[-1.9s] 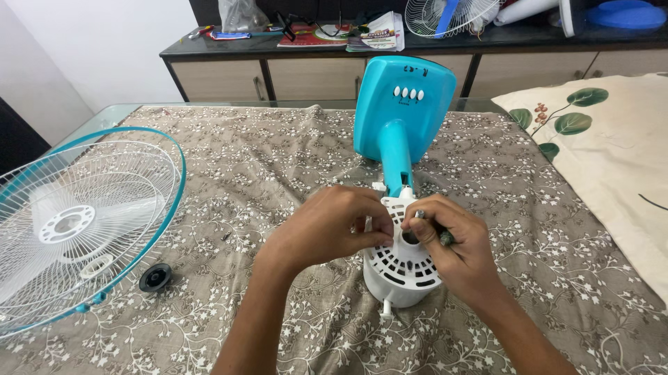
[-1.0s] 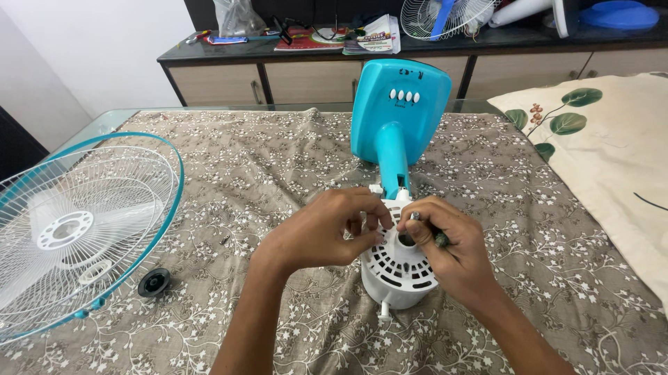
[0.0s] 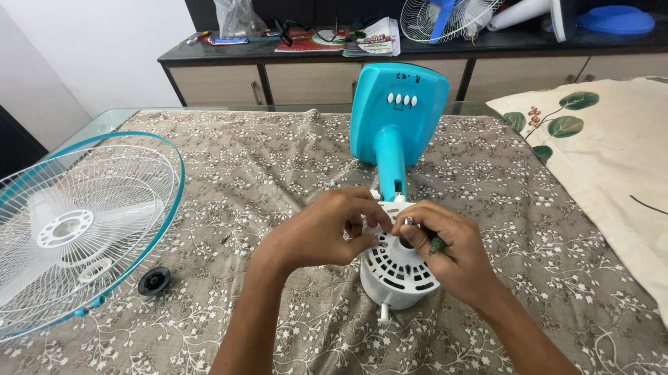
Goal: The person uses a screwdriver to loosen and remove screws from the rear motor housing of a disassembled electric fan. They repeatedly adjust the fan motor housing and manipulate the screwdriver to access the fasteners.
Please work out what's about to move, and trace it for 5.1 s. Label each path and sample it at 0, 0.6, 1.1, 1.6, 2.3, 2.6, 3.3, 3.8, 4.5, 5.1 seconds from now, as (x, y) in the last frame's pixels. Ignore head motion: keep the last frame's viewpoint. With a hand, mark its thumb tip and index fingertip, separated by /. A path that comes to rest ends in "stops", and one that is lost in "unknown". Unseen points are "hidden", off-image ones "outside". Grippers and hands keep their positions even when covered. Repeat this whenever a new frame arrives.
teal fan body with white motor housing: (392, 176) (395, 176) (395, 176) (390, 179) (392, 175) (396, 182) (393, 185) (394, 183) (496, 223) (481, 232)
green-handled screwdriver: (436, 244) (447, 242) (446, 242) (433, 247) (484, 206) (483, 200) (454, 202) (474, 221) (504, 248) (449, 280)
left hand: (369, 241)/(386, 231) (372, 243)/(387, 231) (366, 243)/(387, 235) (384, 230)/(379, 226) (420, 219)/(422, 208) (429, 226)/(436, 212) (447, 293)/(331, 231) (419, 300)/(353, 231) (362, 331)/(367, 230) (363, 326)/(357, 227)
right hand: (402, 231)/(397, 232) (413, 220)/(408, 224) (411, 221)/(405, 226) (397, 232)/(391, 230) (435, 224)/(424, 199) (439, 222)/(426, 217) (437, 200)/(428, 207) (403, 177)/(379, 189) (500, 232)/(491, 229) (436, 286)/(441, 284)

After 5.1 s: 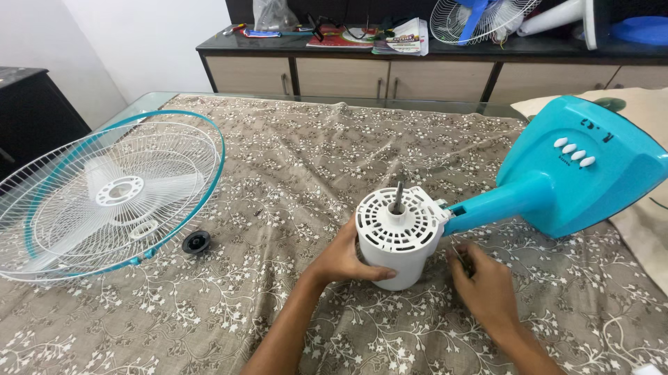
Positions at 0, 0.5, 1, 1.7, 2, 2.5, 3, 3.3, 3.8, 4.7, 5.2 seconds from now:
teal fan body with white motor housing: (499, 203) (499, 202) (495, 208) (498, 207) (523, 187) (502, 175) (503, 177) (493, 181) (495, 175) (498, 176) (493, 179)
left hand: (390, 278)/(387, 199) (390, 277)/(381, 199) (388, 269)/(377, 195) (385, 242)/(377, 186) (403, 210)/(411, 193) (415, 211)/(421, 202) (420, 196)/(423, 200) (424, 190)/(413, 201) (429, 178)/(412, 195) (425, 181)/(415, 195) (423, 180)/(411, 197)
right hand: (453, 259)/(457, 258) (453, 255)/(455, 240) (451, 356)/(445, 335) (462, 290)/(451, 278) (442, 229)/(434, 221) (439, 239)/(428, 231) (437, 236)/(426, 224) (439, 238)/(430, 226) (439, 232)/(432, 221) (435, 226)/(434, 215) (430, 234)/(428, 220)

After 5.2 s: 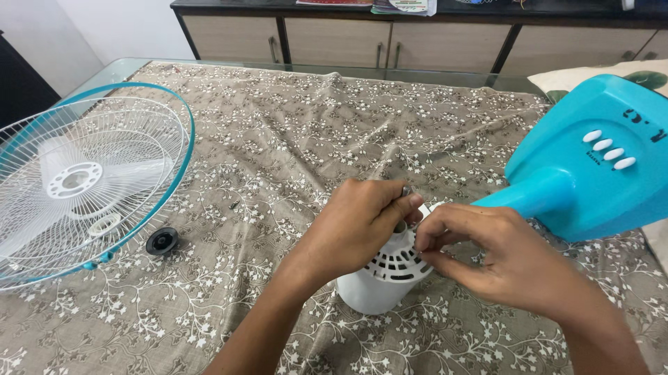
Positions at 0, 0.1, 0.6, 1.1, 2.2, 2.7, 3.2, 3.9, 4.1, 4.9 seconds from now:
small metal screw: (421, 254) (420, 254) (431, 218) (431, 211) (422, 214) (424, 213) (417, 232) hidden hidden hidden
left hand: (420, 198)/(404, 215) (418, 194)/(405, 214) (419, 175)/(408, 197) (426, 181)/(415, 194) (428, 185)/(409, 206) (428, 179)/(407, 198) (427, 178)/(406, 196) (420, 180)/(402, 202) stops
right hand: (426, 265)/(425, 247) (433, 264)/(428, 248) (427, 222)/(456, 212) (424, 218)/(454, 214) (424, 223)/(464, 211) (428, 218)/(459, 199) (426, 236)/(429, 211) (414, 240)/(419, 214) (421, 243)/(415, 211) (411, 240)/(416, 210)

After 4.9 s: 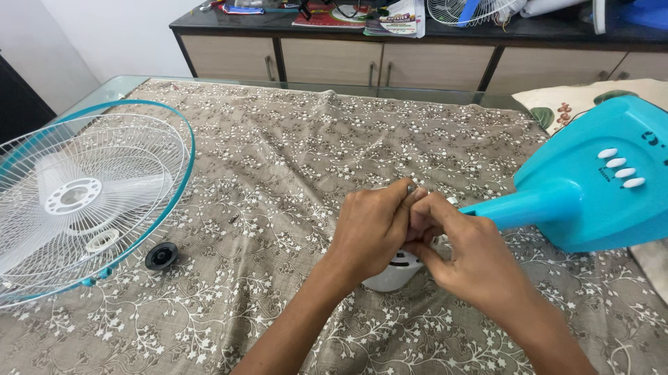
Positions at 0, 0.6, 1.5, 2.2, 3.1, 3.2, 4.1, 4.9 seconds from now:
teal fan body with white motor housing: (510, 209) (510, 209) (512, 209) (512, 210) (514, 211) (514, 211) (508, 214) (494, 216)
green-handled screwdriver: (489, 294) (489, 294) (489, 294) (489, 294) (489, 294) (489, 294) (489, 294) (487, 249)
right hand: (412, 250)/(416, 221) (414, 253)/(421, 228) (420, 250)/(421, 226) (412, 252)/(417, 222) (408, 250)/(415, 221) (414, 252)/(418, 219) (496, 313)/(493, 286) (492, 250)/(489, 232)

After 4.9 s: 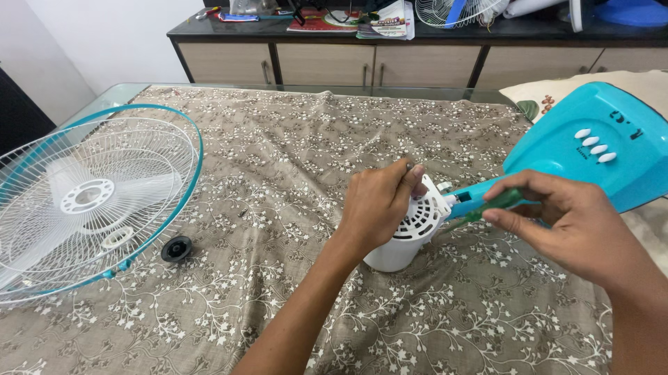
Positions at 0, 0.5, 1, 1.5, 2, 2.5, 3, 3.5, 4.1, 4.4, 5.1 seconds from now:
green-handled screwdriver: (486, 208) (437, 178) (447, 175) (440, 174) (438, 176) (433, 182) (429, 182) (434, 182) (432, 185) (435, 183) (429, 182)
right hand: (490, 221)/(486, 205) (438, 178)/(438, 163) (445, 176)/(446, 163) (435, 177)/(443, 165) (428, 180)/(436, 159) (439, 185)/(428, 151) (425, 181)/(429, 148) (435, 183)/(437, 156) (439, 187)/(433, 160) (438, 184)/(441, 157) (441, 182)/(441, 155)

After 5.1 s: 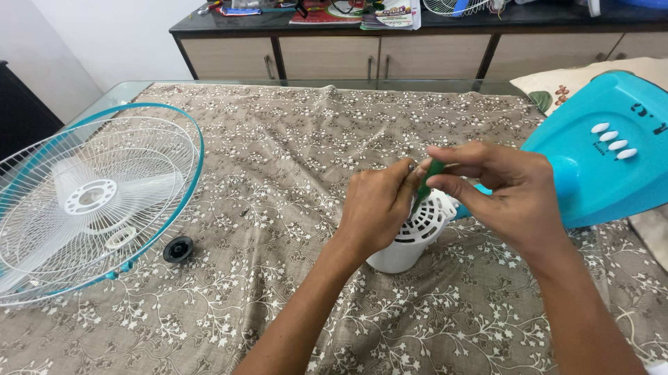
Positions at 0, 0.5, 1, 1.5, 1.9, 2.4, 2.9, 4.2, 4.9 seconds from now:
green-handled screwdriver: (427, 184) (428, 184) (431, 184) (436, 181) (438, 183) (434, 185) (421, 188) (427, 185) (441, 180)
left hand: (423, 168)/(409, 188) (420, 171)/(411, 183) (419, 169)/(413, 185) (421, 167)/(411, 188) (421, 167)/(411, 190) (418, 170)/(412, 183) (415, 180)/(418, 176) (420, 170)/(411, 183) (414, 173)/(412, 186)
right hand: (441, 184)/(440, 155) (438, 184)/(440, 159) (439, 186)/(443, 162) (442, 182)/(451, 155) (438, 188)/(464, 168) (429, 182)/(431, 151) (430, 190)/(418, 163) (417, 193)/(427, 165) (432, 177)/(453, 155)

